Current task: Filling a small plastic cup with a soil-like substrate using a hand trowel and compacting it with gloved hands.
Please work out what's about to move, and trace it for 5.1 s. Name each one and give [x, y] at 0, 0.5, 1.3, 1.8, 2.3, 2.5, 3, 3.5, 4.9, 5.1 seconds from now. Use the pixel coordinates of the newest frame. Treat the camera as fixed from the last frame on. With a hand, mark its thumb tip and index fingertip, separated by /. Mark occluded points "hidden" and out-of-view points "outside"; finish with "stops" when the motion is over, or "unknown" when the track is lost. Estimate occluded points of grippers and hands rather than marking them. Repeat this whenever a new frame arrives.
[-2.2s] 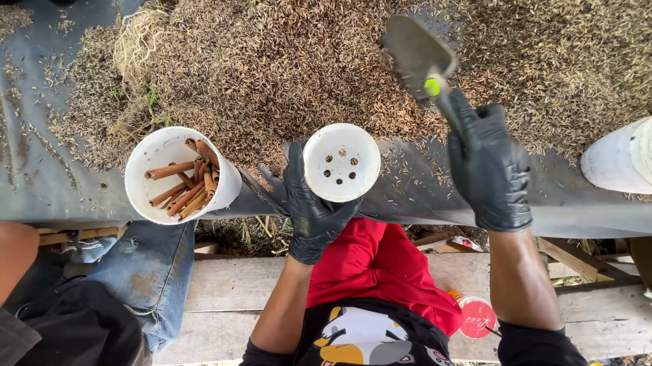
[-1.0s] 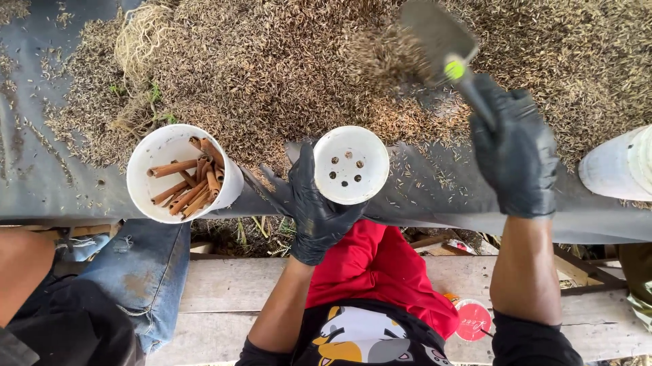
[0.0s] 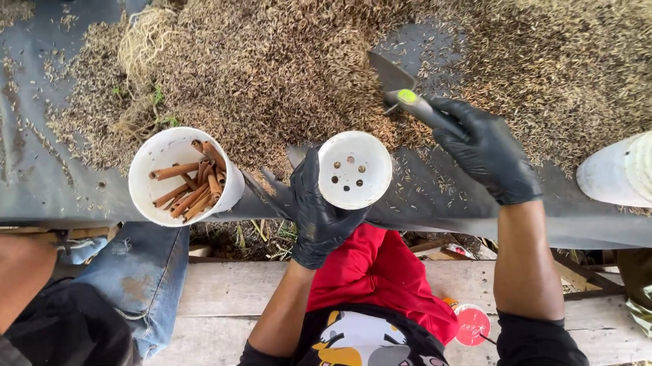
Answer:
grey hand trowel with green accents: [404, 95] [396, 86] [393, 85] [391, 87] [384, 82] [383, 80] [381, 83] [413, 71] [411, 137] [399, 138]
left hand: [371, 201]/[310, 153] [369, 200]/[311, 152] [365, 198]/[310, 156] [368, 201]/[311, 153] [369, 200]/[312, 152] [366, 200]/[310, 152] [362, 197]/[310, 156] [364, 199]/[313, 156] [362, 190]/[296, 152] [367, 190]/[295, 149]
right hand: [435, 130]/[433, 106] [428, 119]/[425, 92] [429, 107]/[419, 84] [420, 111]/[419, 89] [415, 108]/[415, 88] [415, 107]/[414, 88] [401, 91]/[406, 88] [439, 99]/[438, 74] [475, 134]/[449, 103] [436, 112]/[448, 90]

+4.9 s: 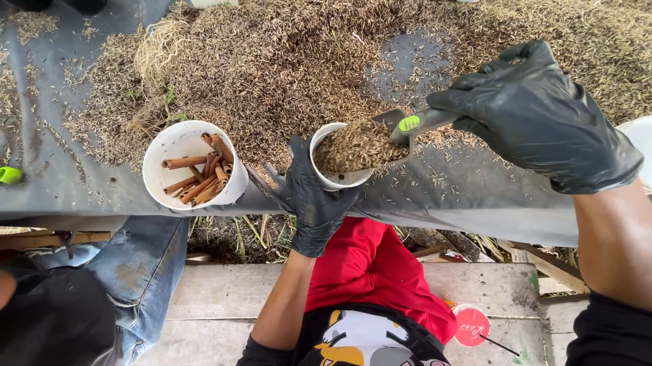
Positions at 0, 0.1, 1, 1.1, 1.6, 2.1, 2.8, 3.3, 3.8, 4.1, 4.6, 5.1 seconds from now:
grey hand trowel with green accents: [402, 127] [391, 124] [362, 109] [357, 106] [375, 102] [439, 81] [494, 160] [481, 179] [473, 173] [464, 170] stops
small white plastic cup with drainage holes: [342, 158] [341, 158] [336, 157] [335, 156] [335, 156] [331, 155] [321, 157] [325, 161] [331, 161] [333, 162] stops
left hand: [359, 182]/[297, 144] [363, 182]/[296, 142] [360, 178]/[289, 143] [361, 174]/[291, 142] [362, 178]/[294, 143] [357, 177]/[284, 144] [347, 179]/[273, 150] [353, 182]/[283, 155] [355, 183]/[288, 152] [358, 185]/[293, 153] [361, 187]/[303, 154] [356, 188]/[299, 157]
right hand: [459, 123]/[435, 94] [422, 99]/[432, 80] outside [388, 21]/[403, 4] [386, 48]/[408, 25] [513, 44]/[474, 54] [615, 183]/[593, 173] [570, 212]/[573, 205] [565, 198]/[569, 187] [556, 193]/[562, 185] [549, 184]/[554, 181] [560, 197]/[559, 177]

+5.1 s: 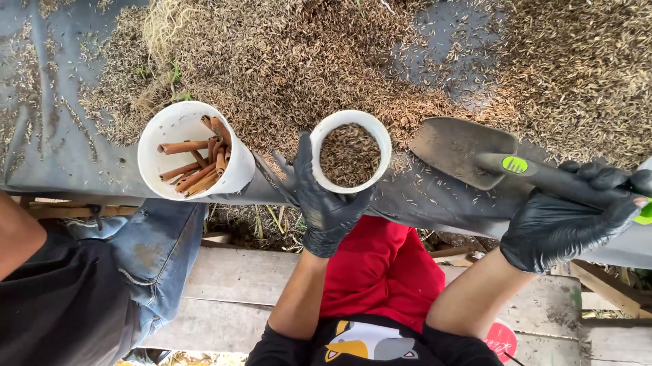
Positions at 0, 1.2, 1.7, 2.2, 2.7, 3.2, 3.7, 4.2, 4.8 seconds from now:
grey hand trowel with green accents: [509, 165] [412, 79] [400, 85] [402, 83] [467, 101] [454, 132] [424, 97] [449, 77] [464, 60]
small white plastic cup with drainage holes: [349, 153] [349, 155] [351, 155] [358, 157] [354, 150] [352, 148] [349, 149] [349, 145] [341, 141]
left hand: [372, 181]/[306, 142] [379, 178]/[308, 140] [382, 185]/[311, 138] [382, 186]/[307, 133] [382, 175]/[303, 131] [381, 170]/[309, 129] [376, 173]/[306, 130] [376, 166]/[304, 129] [368, 168]/[297, 126]
right hand: [637, 208]/[638, 181] [461, 88]/[479, 90] [434, 111]/[431, 76] [445, 116]/[447, 86] [526, 136]/[526, 91] [534, 137]/[528, 97] [500, 39]/outside [557, 7]/[536, 6] outside

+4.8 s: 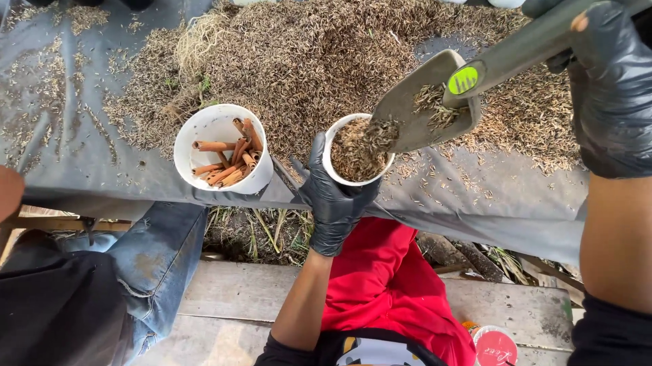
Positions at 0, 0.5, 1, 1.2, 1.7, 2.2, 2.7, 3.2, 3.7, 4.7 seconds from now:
grey hand trowel with green accents: [465, 83] [468, 97] [455, 114] [488, 91] [488, 107] [541, 111] [511, 108] [502, 105] [506, 103] [507, 105]
small white plastic cup with drainage holes: [358, 150] [357, 153] [358, 154] [365, 154] [368, 161] [400, 163] [393, 155] [422, 156] stops
left hand: [381, 175]/[319, 136] [381, 177]/[319, 143] [383, 180]/[324, 143] [384, 179]/[332, 141] [389, 188]/[330, 141] [412, 197]/[366, 145] [406, 188]/[367, 137] [433, 189]/[398, 130] [429, 184]/[399, 130] [422, 202]/[415, 139]
right hand: outside/[612, 19] [582, 32]/[588, 23] [568, 50]/[572, 24] [630, 42]/[583, 42] [619, 70]/[585, 68] [609, 133]/[572, 96] [539, 145]/[570, 125] [521, 151]/[532, 136] [523, 150]/[533, 136] [526, 149]/[533, 135]

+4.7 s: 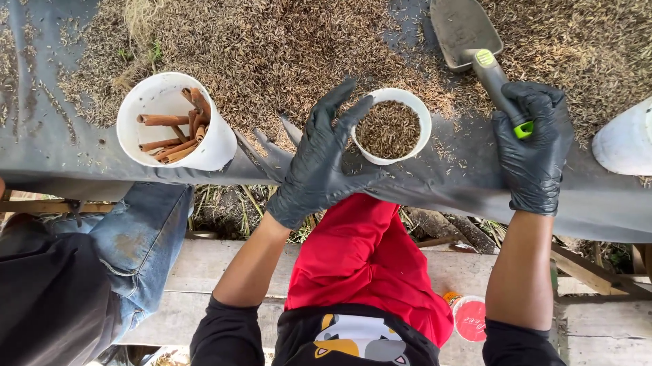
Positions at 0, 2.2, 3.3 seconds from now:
left hand: [388, 169]/[371, 99] [333, 139]/[354, 112] [141, 131]/[118, 110]
right hand: [501, 107]/[507, 91] [502, 103]/[506, 94] [504, 107]/[505, 111]

